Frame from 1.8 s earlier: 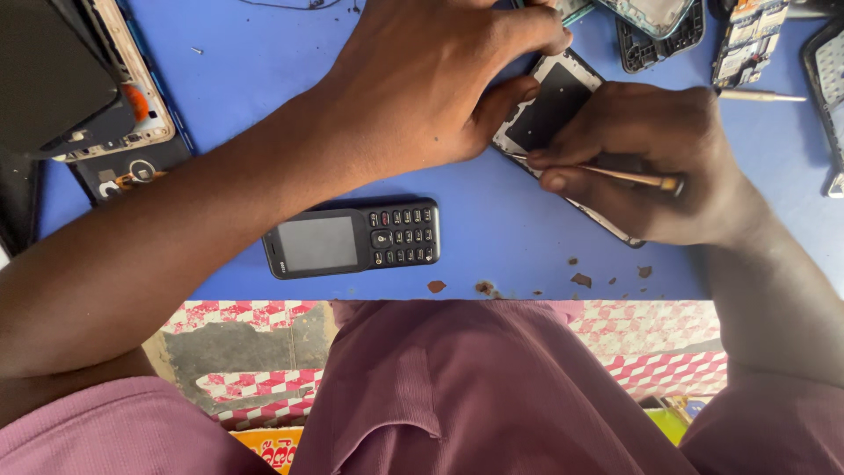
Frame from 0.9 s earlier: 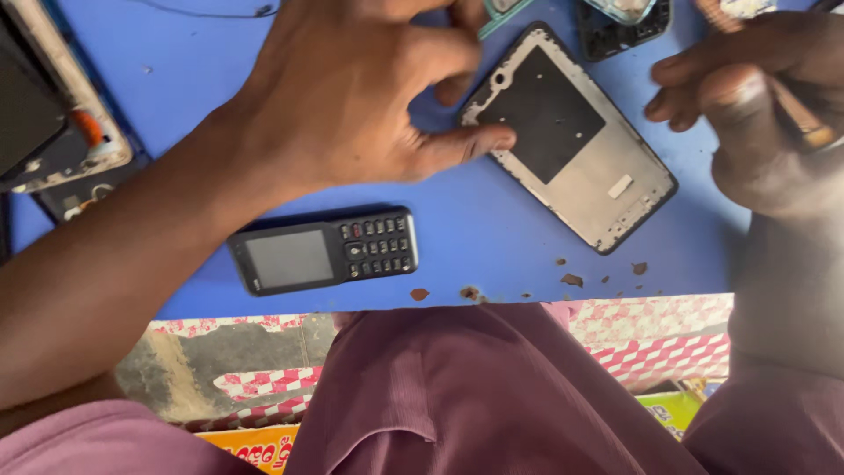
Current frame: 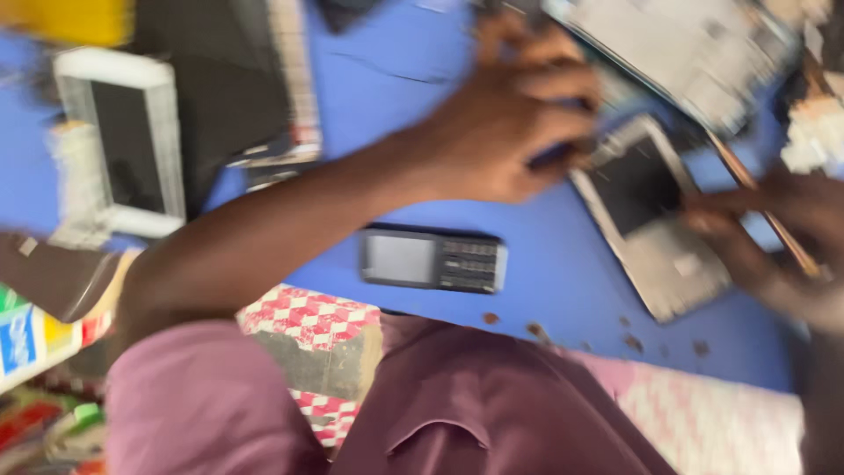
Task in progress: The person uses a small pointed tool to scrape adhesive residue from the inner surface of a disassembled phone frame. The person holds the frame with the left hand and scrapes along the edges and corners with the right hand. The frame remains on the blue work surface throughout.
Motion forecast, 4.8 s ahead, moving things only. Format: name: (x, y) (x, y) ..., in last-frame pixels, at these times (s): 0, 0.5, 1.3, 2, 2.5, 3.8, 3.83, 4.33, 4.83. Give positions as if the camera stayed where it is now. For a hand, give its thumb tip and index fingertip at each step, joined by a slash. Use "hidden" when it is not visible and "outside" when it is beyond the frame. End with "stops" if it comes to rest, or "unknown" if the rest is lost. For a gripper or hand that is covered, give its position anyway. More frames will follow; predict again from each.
silver phone frame with black patch: (651, 218) (719, 307) (609, 211) (610, 216) (581, 157) (601, 201) (600, 202) (581, 215) (573, 219)
copper-colored precision screwdriver: (762, 205) (831, 295) (679, 197) outside (821, 113) (711, 198) (705, 196) (680, 228) (652, 237)
left hand: (571, 166)/(575, 141) (668, 238)/(659, 218) (544, 135)/(534, 126) (520, 250)/(650, 122) (519, 217)/(580, 109) (524, 234)/(624, 138) (524, 235)/(624, 139) (520, 235)/(606, 135) (510, 239)/(577, 139)
right hand: (694, 223)/(700, 204) (741, 293)/(756, 274) (589, 252)/(644, 203) outside/(794, 157) (809, 105)/(770, 87) (666, 205)/(672, 182) (662, 205)/(671, 181) (646, 208)/(643, 197) (621, 229)/(625, 208)

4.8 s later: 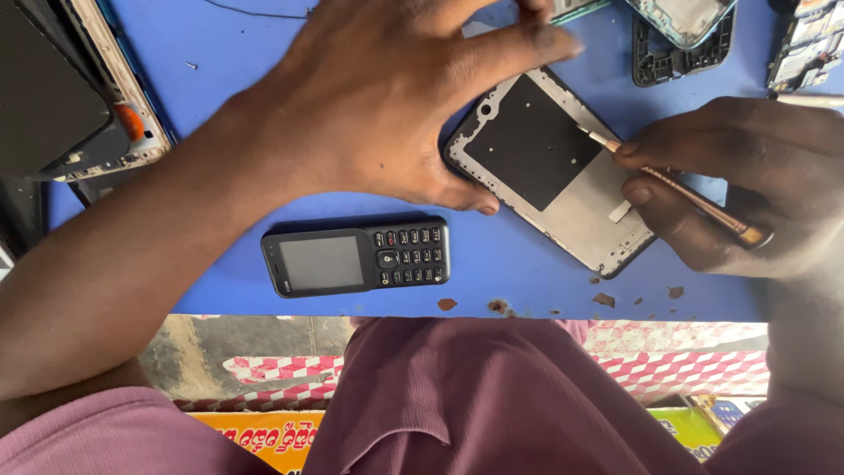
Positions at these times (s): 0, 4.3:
copper-colored precision screwdriver: (673, 185) (602, 175)
right hand: (628, 174)/(635, 146) (556, 201)/(543, 189)

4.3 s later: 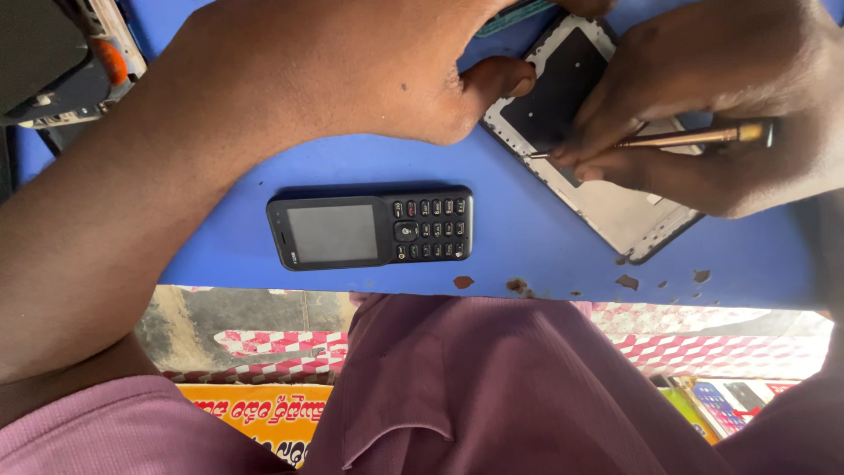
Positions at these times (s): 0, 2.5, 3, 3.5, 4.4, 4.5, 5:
copper-colored precision screwdriver: (649, 142) (540, 168) (555, 159) (531, 167) (568, 155) (639, 140) (737, 59)
right hand: (590, 171)/(578, 158) (546, 147)/(519, 139) (557, 150)/(522, 142) (531, 139)/(508, 137) (571, 138)/(532, 129) (595, 138)/(572, 120) (701, 79)/(683, 45)

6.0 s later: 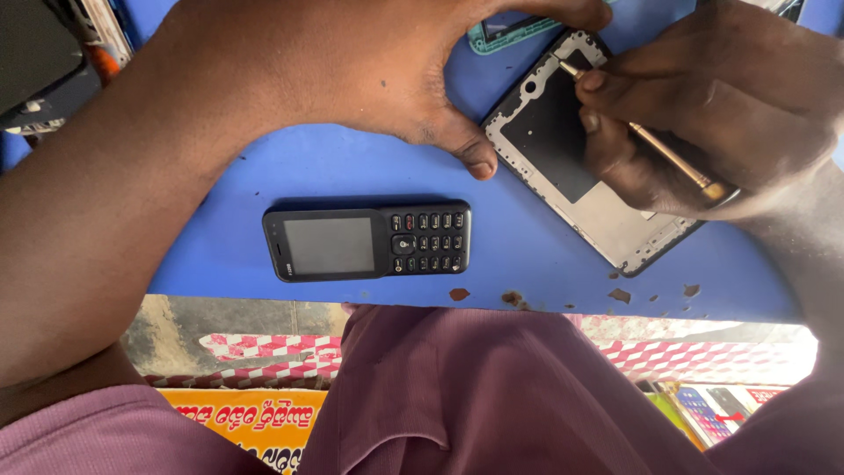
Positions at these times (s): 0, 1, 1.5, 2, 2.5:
silver phone frame with black patch: (600, 153) (590, 152) (582, 150) stops
copper-colored precision screwdriver: (640, 129) (581, 174) (574, 166) stops
left hand: (487, 174)/(584, 28) (480, 175)/(564, 31) (461, 159)/(552, 28) unknown
right hand: (598, 104)/(604, 93) (521, 173)/(530, 158) (523, 169)/(523, 147) (528, 168)/(527, 145) (521, 167)/(520, 146)

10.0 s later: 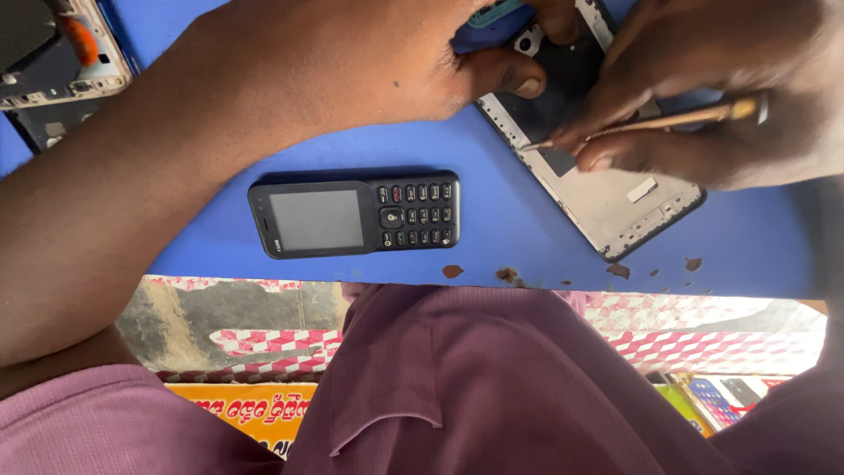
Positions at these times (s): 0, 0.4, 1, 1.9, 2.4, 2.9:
silver phone frame with black patch: (589, 127) (590, 128) (587, 126) (572, 123) (564, 122) (565, 121)
copper-colored precision screwdriver: (642, 127) (645, 129) (639, 121) (604, 149) (652, 111) (629, 132)
right hand: (584, 175)/(564, 147) (591, 181)/(577, 156) (582, 168)/(574, 146) (570, 187)/(557, 158) (596, 142)/(574, 109) (576, 149)/(563, 125)

